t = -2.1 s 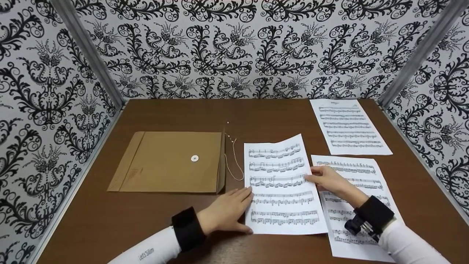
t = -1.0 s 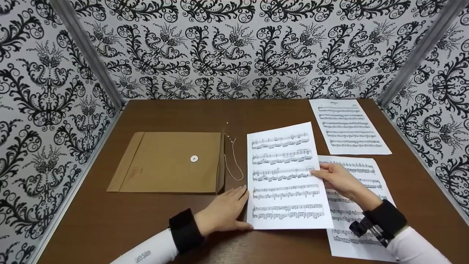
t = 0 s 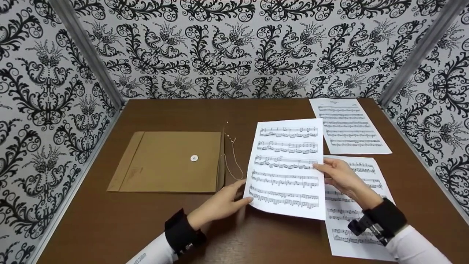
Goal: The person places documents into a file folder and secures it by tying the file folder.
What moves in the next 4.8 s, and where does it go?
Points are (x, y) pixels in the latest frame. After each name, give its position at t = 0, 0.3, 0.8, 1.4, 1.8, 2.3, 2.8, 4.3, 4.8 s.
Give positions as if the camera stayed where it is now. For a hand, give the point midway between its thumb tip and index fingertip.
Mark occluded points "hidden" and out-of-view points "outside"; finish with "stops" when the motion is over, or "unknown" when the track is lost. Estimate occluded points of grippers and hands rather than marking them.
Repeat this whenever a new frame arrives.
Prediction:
sheet of music paper: (287, 168) (286, 167) (282, 167) (278, 168) (278, 170) (274, 174) (270, 175) (272, 165) (273, 161)
left hand: (254, 190) (251, 184) (245, 178) (237, 171) (235, 169) (230, 166) (225, 162) (222, 160) (230, 163)
right hand: (314, 163) (313, 163) (308, 163) (304, 165) (306, 163) (314, 159) (316, 163) (321, 167) (323, 169)

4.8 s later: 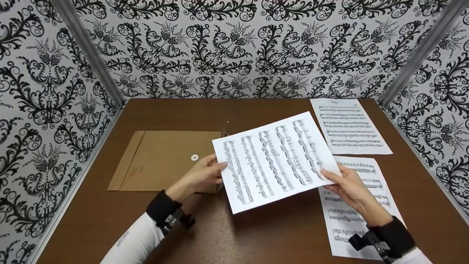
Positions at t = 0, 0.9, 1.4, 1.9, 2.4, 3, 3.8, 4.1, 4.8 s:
sheet of music paper: (274, 161) (269, 161) (265, 165) (266, 172) (267, 174) (269, 173) (271, 158) (271, 156) (270, 151)
left hand: (231, 162) (233, 160) (230, 159) (230, 163) (232, 165) (233, 164) (223, 160) (221, 163) (227, 163)
right hand: (324, 169) (316, 174) (310, 180) (310, 175) (304, 170) (300, 169) (299, 155) (299, 151) (297, 145)

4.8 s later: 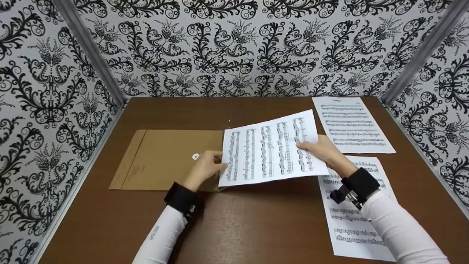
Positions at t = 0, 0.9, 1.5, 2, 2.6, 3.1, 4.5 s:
sheet of music paper: (272, 150) (268, 153) (266, 152) (264, 150) (263, 150) (261, 151) (256, 155)
left hand: (229, 163) (224, 163) (220, 168) (217, 167) (215, 166) stops
right hand: (298, 144) (293, 143) (289, 144) (288, 144) (288, 146) (283, 147) (281, 151)

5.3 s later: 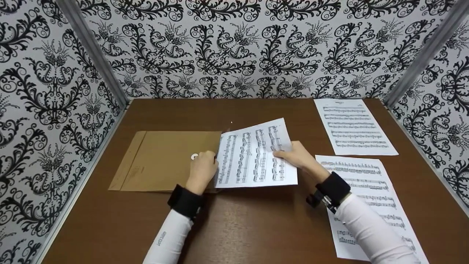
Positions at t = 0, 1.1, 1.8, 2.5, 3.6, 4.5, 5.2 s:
sheet of music paper: (249, 157) (232, 157) (229, 157) (227, 158) stops
right hand: (275, 153) (255, 154) (250, 155) (241, 155) (251, 153) (247, 156) (237, 155)

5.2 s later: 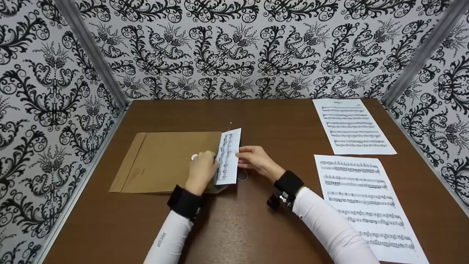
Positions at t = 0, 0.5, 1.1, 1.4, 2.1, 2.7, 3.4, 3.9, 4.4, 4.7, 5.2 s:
right hand: (237, 155) (233, 154) (231, 157) (228, 159) (221, 161) (218, 159) (216, 161) (216, 162) (222, 161) (229, 160) (235, 159)

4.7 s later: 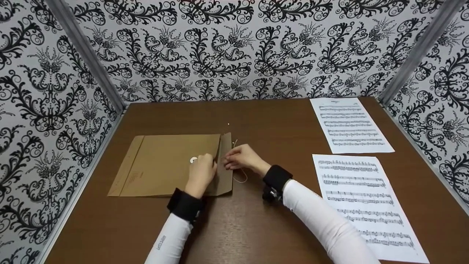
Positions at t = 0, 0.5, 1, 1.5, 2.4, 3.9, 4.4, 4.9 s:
sheet of music paper: (361, 203) (361, 203) (361, 203) (361, 203) (361, 203) (361, 203) (360, 202) (350, 202)
left hand: (215, 166) (216, 168) (217, 169) (223, 169) (242, 181) (272, 210) (270, 212) unknown
right hand: (227, 161) (233, 160) (243, 159) (268, 158) (320, 164) (355, 183) (353, 186) (345, 188)

